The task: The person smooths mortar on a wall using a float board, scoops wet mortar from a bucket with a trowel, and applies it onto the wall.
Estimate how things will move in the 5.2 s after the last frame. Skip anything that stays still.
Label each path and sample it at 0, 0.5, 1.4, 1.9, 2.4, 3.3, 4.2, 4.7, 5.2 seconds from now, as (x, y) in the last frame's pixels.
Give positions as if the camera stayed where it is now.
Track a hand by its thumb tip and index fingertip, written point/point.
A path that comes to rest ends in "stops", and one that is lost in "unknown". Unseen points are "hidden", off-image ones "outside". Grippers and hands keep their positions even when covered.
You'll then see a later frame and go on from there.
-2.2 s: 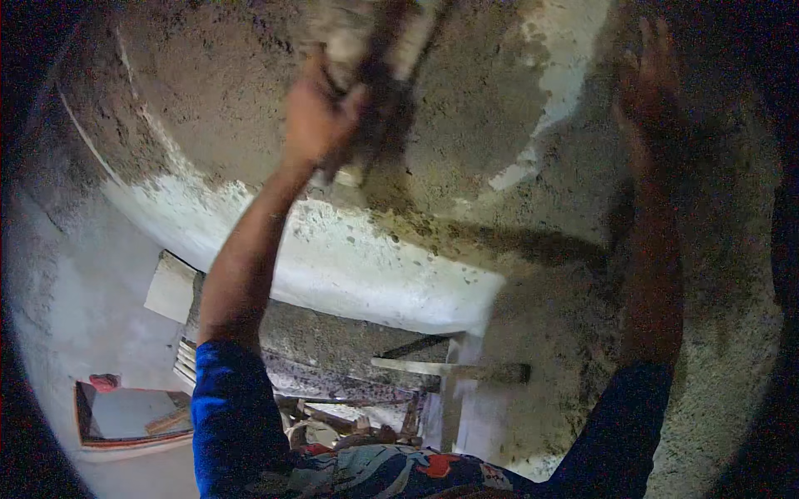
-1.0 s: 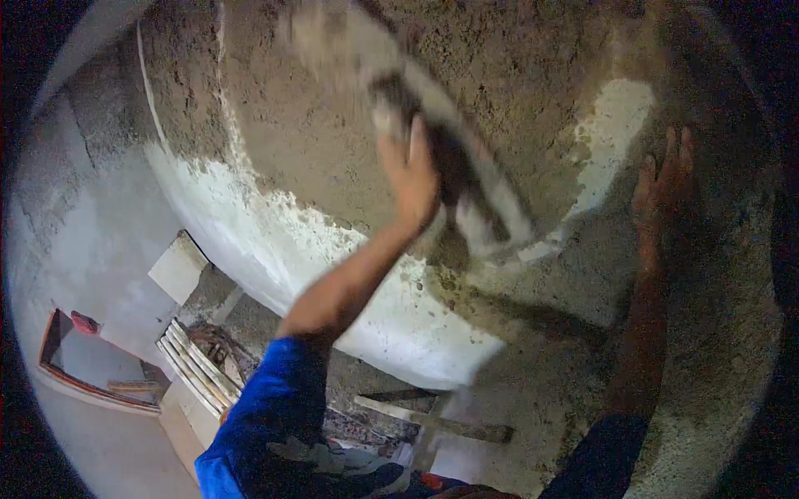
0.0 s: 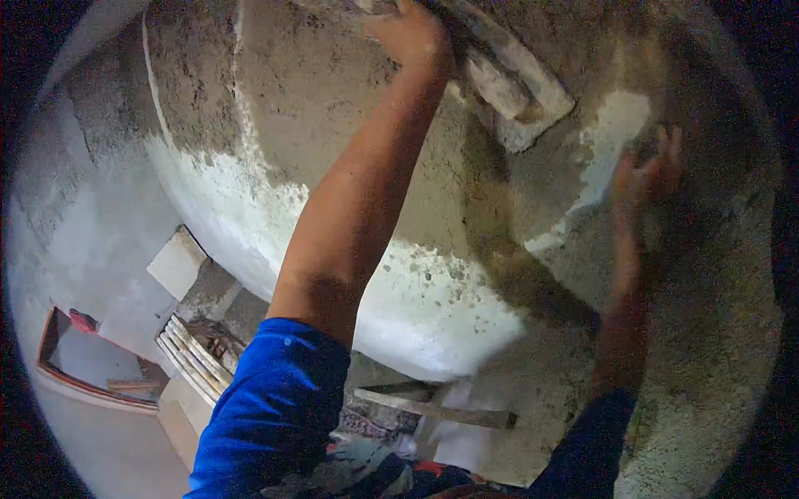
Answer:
long mortar-caked float board: (459, 37) (441, 53) (470, 111) (461, 39) outside (555, 58) outside (447, 64) (460, 22)
left hand: (405, 9)/(379, 16) (265, 174)/(256, 159) (186, 479)/(181, 478) (148, 413)/(143, 408) (147, 358)/(142, 353) (166, 419)/(163, 419) (159, 393)/(155, 390) (173, 405)/(169, 403) (183, 453)/(176, 450)
right hand: (607, 131)/(634, 106) (443, 77)/(423, 35) (539, 157)/(541, 120) (527, 76)/(527, 38) outside (627, 96)/(621, 56) outside (470, 63)/(462, 39) outside/(459, 9)

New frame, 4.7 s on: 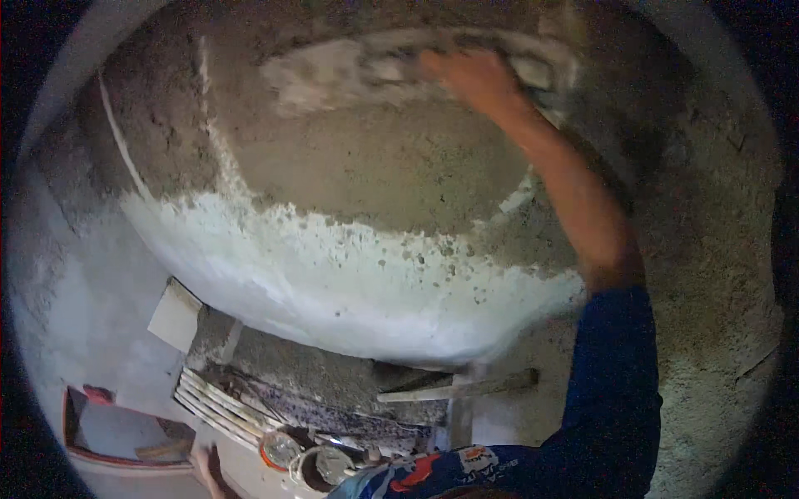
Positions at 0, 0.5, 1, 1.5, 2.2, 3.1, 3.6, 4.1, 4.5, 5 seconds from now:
long mortar-caked float board: (422, 69) (426, 31) (455, 129) (425, 91) (427, 322) (300, 437) (278, 450) stops
white water bucket: hidden hidden hidden hidden hidden hidden (389, 495) (389, 495) (405, 477) (424, 486)
left hand: (213, 440)/(208, 440) (231, 487)/(224, 486) outside (228, 465)/(224, 466) outside outside outside outside outside outside
right hand: (440, 65)/(430, 45) (407, 9)/(423, 20) (514, 154)/(504, 127) (397, 92)/(404, 63) (435, 333)/(432, 323) (318, 437)/(309, 431) (285, 446)/(276, 442) (328, 430)/(330, 426) (418, 468)/(420, 463) outside

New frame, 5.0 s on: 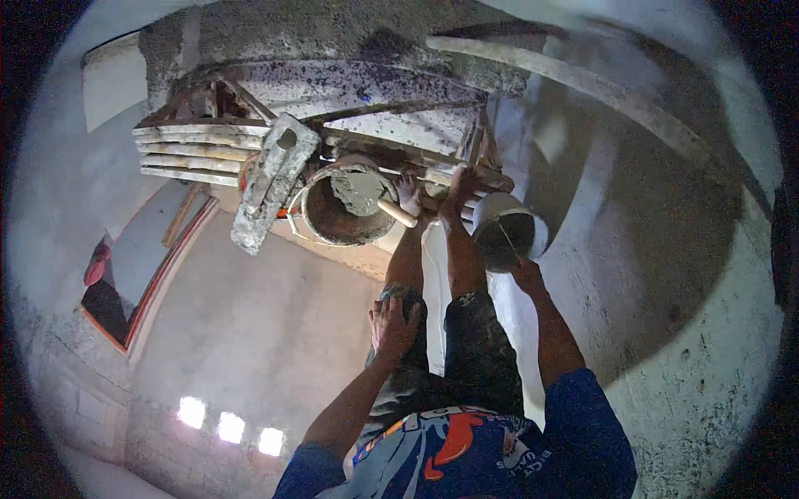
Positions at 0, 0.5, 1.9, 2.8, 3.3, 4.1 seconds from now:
pointed trowel with wooden handle: (381, 202) (381, 202) (381, 202) (381, 202) (381, 202) (395, 190)
white water bucket: (506, 233) (513, 224) (363, 304) (496, 233) (500, 226) (519, 209)
left hand: (417, 309)/(397, 298) (445, 291)/(428, 271) (381, 351)/(390, 348) (414, 331)/(405, 319) (401, 330)/(381, 323) (425, 300)/(414, 301)
right hand: (509, 267)/(514, 262) (504, 307)/(517, 302) (380, 370)/(382, 358) (482, 325)/(497, 319) (511, 254)/(514, 257) (407, 202)/(404, 188)

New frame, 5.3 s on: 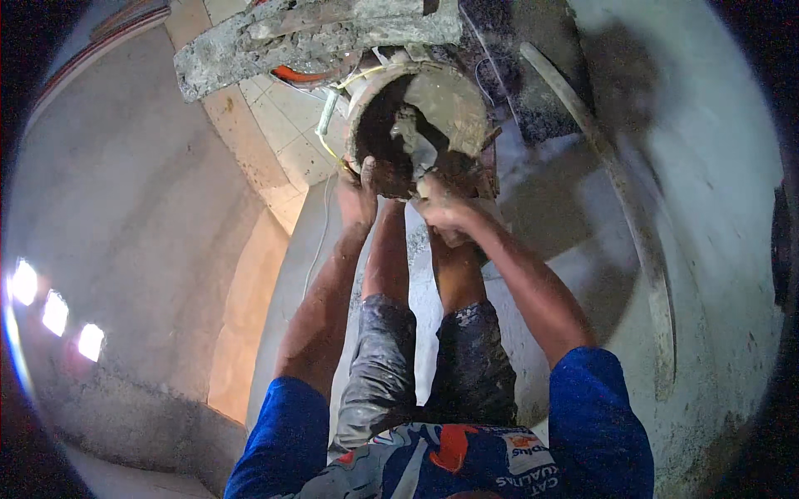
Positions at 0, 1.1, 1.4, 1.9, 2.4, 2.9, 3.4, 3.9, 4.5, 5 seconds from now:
mortar bucket with yellow handle: (417, 128) (399, 136) (405, 135) (394, 139) (391, 141) (406, 138) (423, 135) (424, 138) (414, 141) (420, 138)
pointed trowel with wooden handle: (423, 168) (411, 160) (433, 119) (402, 146) (408, 154) (431, 165) (448, 166) (486, 143) (437, 174) (462, 150)
left hand: (370, 159)/(360, 153) (350, 168)/(349, 157) (368, 173)/(369, 165) (349, 170)/(355, 169) (337, 167)/(342, 170) (356, 171)/(363, 172) (394, 176)/(395, 167) (392, 177)/(393, 174) (384, 179)/(381, 171) (387, 178)/(386, 170)
right hand: (416, 203)/(423, 189) (425, 194)/(429, 177) (447, 134)/(449, 119) (424, 169)/(422, 154) (409, 171)/(415, 164) (437, 190)/(440, 182) (442, 186)/(443, 186) (493, 156)/(499, 147) (451, 198)/(454, 195) (479, 173)/(482, 166)

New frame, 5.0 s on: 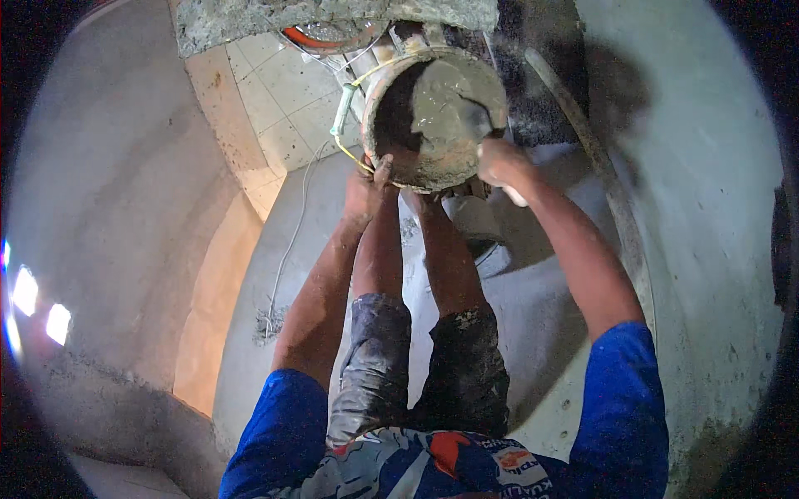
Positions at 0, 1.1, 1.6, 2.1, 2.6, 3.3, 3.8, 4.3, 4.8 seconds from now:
pointed trowel with wooden handle: (482, 137) (474, 119) (467, 130) (449, 132) (465, 126) (485, 107) (438, 147) (452, 150) (489, 101)
right hand: (487, 166)/(490, 159) (474, 143)/(482, 128) (477, 168)/(482, 158) (461, 168)/(464, 168) (465, 154)/(464, 146) (489, 127)/(490, 127) (436, 178)/(444, 177) (461, 181)/(463, 185) (483, 125)/(487, 122)

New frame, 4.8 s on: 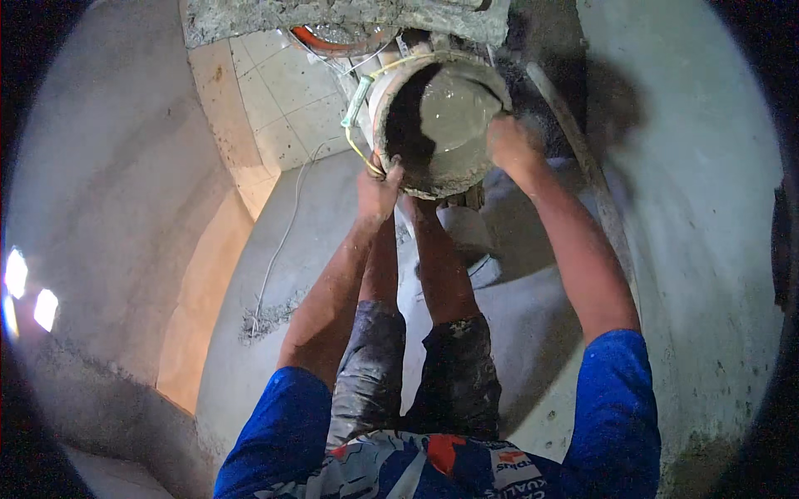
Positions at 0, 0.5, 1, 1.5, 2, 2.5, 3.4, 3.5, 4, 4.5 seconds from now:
mortar bucket with yellow handle: (442, 125) (434, 127) (456, 192) (519, 466) (508, 485) outside outside outside (623, 492) outside
pointed trowel with wooden handle: (494, 115) (431, 156) (535, 208) (551, 426) hidden hidden hidden hidden (666, 469) (632, 483)
left hand: (400, 168)/(394, 149) (388, 163)/(385, 149) (406, 238)/(408, 221) outside/(406, 492) outside/(406, 497) outside outside outside outside outside
right hand: (487, 138)/(491, 136) (432, 177)/(439, 186) (535, 248)/(543, 232) (544, 441)/(555, 420) unknown

